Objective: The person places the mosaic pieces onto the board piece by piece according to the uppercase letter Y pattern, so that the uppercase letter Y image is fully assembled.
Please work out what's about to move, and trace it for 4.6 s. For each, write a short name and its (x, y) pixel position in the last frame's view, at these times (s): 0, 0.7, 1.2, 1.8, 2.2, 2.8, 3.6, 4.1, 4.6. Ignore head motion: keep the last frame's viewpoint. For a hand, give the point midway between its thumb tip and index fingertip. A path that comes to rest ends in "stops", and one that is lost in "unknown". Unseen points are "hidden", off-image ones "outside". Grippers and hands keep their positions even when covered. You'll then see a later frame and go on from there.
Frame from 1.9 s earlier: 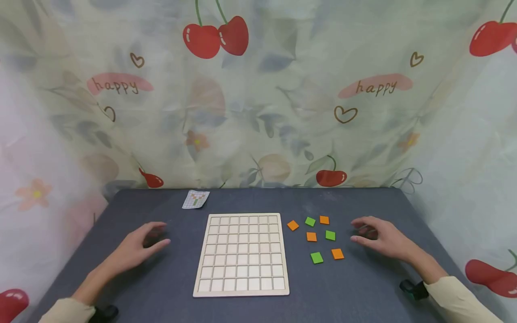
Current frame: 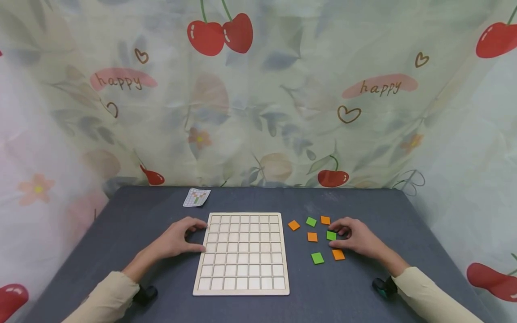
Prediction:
green square tile: (331, 236) (331, 236) (329, 234) (316, 235) (308, 243) (291, 252) (259, 262) (249, 263) (242, 267)
right hand: (327, 233) (325, 233) (323, 232) (312, 235) (304, 242) (288, 250) (257, 259) (246, 261) (239, 265)

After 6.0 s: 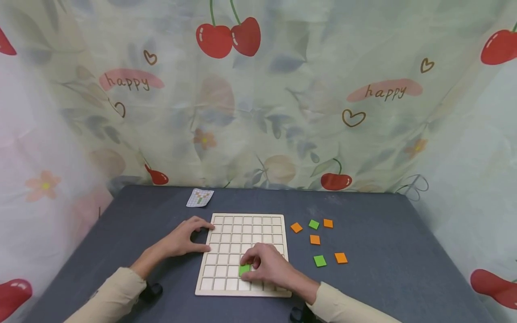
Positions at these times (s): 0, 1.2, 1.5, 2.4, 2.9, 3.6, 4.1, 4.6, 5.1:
green square tile: (320, 261) (320, 261) (320, 261) (320, 261) (320, 261) (320, 259) (319, 259) (318, 254) (315, 246)
right hand: (241, 268) (282, 254) (301, 252) (319, 248) (313, 252) (313, 256) (313, 256) (311, 251) (309, 243)

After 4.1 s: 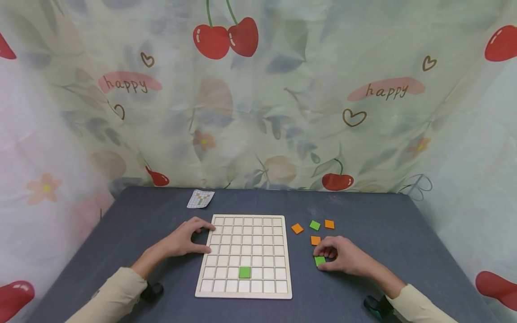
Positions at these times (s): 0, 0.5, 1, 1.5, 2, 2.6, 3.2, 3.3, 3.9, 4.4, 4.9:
green square tile: (320, 261) (318, 256) (316, 247) (300, 251) (283, 253) (266, 254) (253, 258) (251, 258) (246, 260) stops
right hand: (313, 258) (312, 252) (310, 245) (297, 249) (280, 250) (265, 252) (252, 255) (250, 256) (245, 259) stops

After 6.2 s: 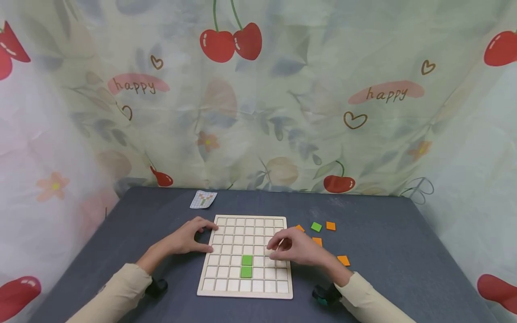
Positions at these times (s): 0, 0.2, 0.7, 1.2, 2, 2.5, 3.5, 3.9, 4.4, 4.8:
green square tile: (316, 227) (316, 227) (316, 227) (316, 227) (316, 227) (316, 226) (316, 226) (316, 224) (312, 228) (305, 232)
right hand: (269, 250) (280, 248) (307, 241) (317, 233) (314, 224) (312, 225) (312, 224) (312, 223) (308, 227) (303, 230)

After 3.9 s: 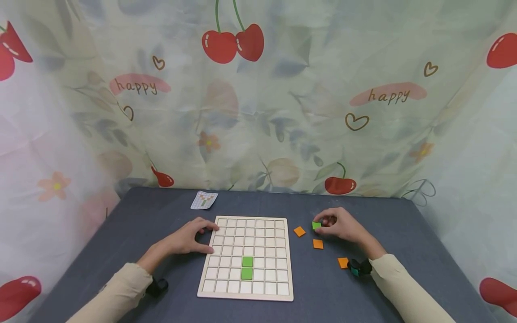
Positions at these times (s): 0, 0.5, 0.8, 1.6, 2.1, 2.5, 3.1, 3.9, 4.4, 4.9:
green square tile: (317, 225) (313, 230) (306, 233) (291, 245) (280, 252) (271, 252) (259, 251) (252, 248) stops
right hand: (313, 225) (309, 229) (304, 232) (289, 243) (278, 250) (270, 250) (258, 248) (250, 246) stops

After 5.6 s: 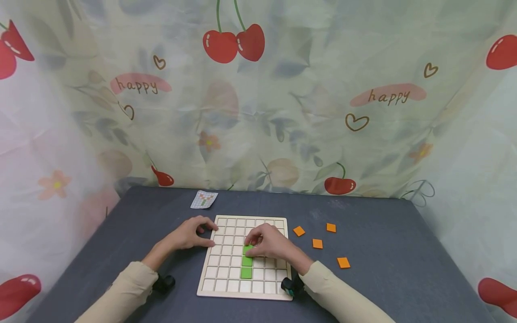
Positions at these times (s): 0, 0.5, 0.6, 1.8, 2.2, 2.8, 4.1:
right hand: (246, 247) (258, 241) (262, 241) (322, 245) (334, 248) (338, 252) (339, 259)

